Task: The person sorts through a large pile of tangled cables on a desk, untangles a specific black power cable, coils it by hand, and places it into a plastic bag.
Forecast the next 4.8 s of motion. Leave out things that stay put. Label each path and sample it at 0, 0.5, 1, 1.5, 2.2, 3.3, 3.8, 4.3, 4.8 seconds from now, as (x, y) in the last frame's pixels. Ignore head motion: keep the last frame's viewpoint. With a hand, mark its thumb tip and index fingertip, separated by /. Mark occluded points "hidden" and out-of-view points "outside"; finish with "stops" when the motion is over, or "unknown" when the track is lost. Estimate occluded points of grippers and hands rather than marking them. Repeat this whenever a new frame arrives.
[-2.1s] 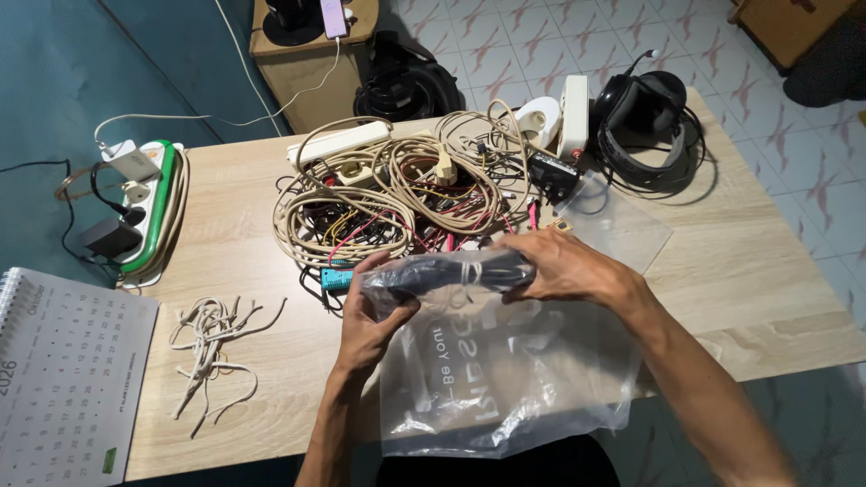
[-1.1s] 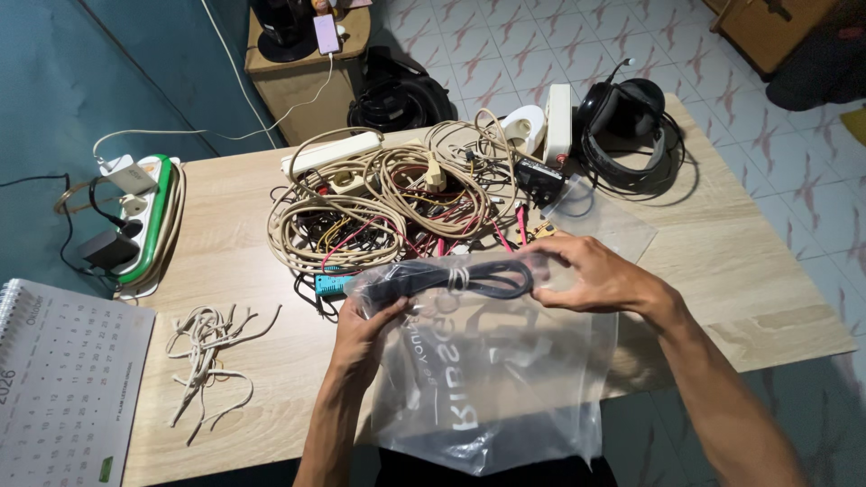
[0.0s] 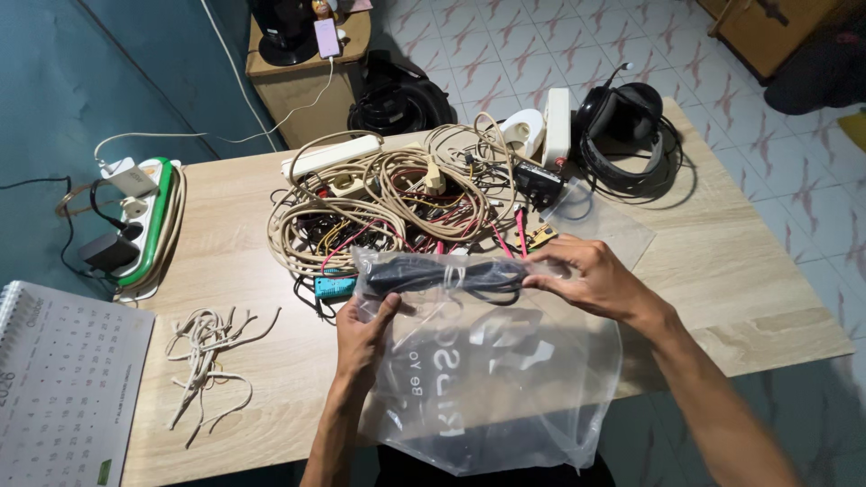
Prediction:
clear printed plastic bag with coiled black cable: (484, 357) (480, 356) (469, 353) (481, 347) (616, 350) (696, 291) (679, 287) (687, 290) (685, 297)
left hand: (397, 297)/(400, 289) (400, 307)/(392, 280) (381, 291)/(392, 279) (384, 287)/(400, 267) (579, 251)/(579, 245) (671, 328)/(660, 261) (609, 351)/(622, 324) (598, 329)/(594, 323) (586, 288)/(591, 256)
right hand: (526, 285)/(523, 260) (526, 301)/(539, 269) (519, 297)/(543, 260) (543, 285)/(544, 259) (630, 294)/(631, 287) (737, 246)/(743, 263) (735, 237)/(740, 258) (751, 252)/(755, 273) (756, 280)/(774, 310)

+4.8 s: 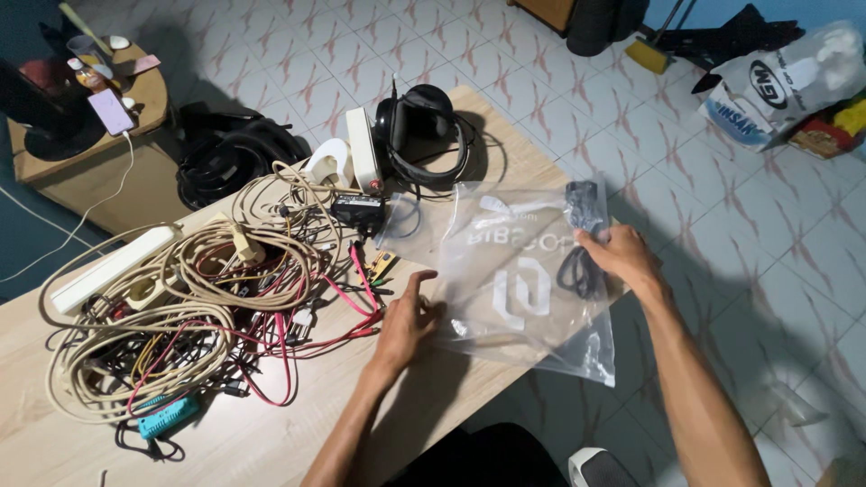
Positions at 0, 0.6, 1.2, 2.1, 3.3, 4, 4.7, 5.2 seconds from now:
clear printed plastic bag with coiled black cable: (528, 277) (512, 283) (487, 249) (480, 249) (490, 247) (491, 249) (491, 249) (502, 253)
left hand: (436, 306)/(430, 274) (436, 282)/(425, 262) (398, 256)/(380, 227) (515, 340)/(514, 316) (509, 319)/(521, 302) (487, 352)/(517, 317) (511, 317)/(479, 267) (517, 301)/(468, 253)
right hand: (580, 237)/(604, 256) (505, 179)/(506, 174) (539, 199)/(548, 171) (579, 191)/(586, 180) (598, 196)/(597, 190) (569, 210)/(577, 198) (569, 218)/(582, 190) (508, 218)/(524, 204)

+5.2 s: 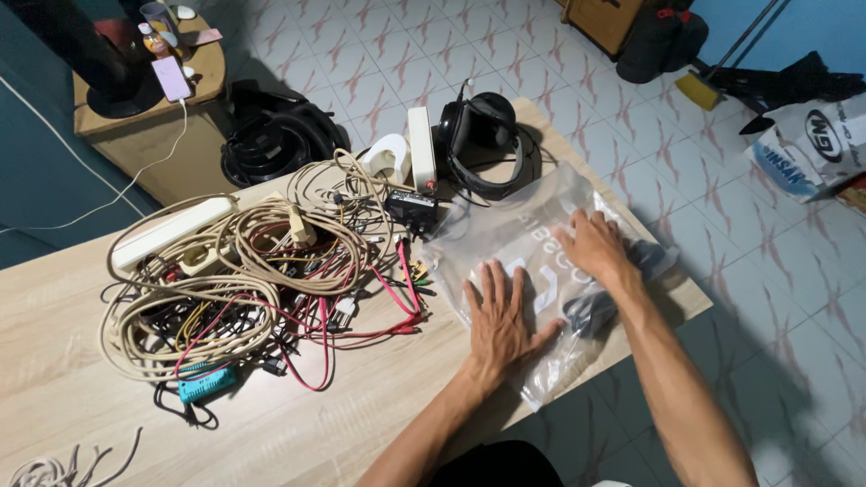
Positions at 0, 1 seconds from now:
left hand: (562, 322)/(515, 266) (504, 284)/(482, 248)
right hand: (556, 236)/(574, 224) (561, 168)/(561, 171)

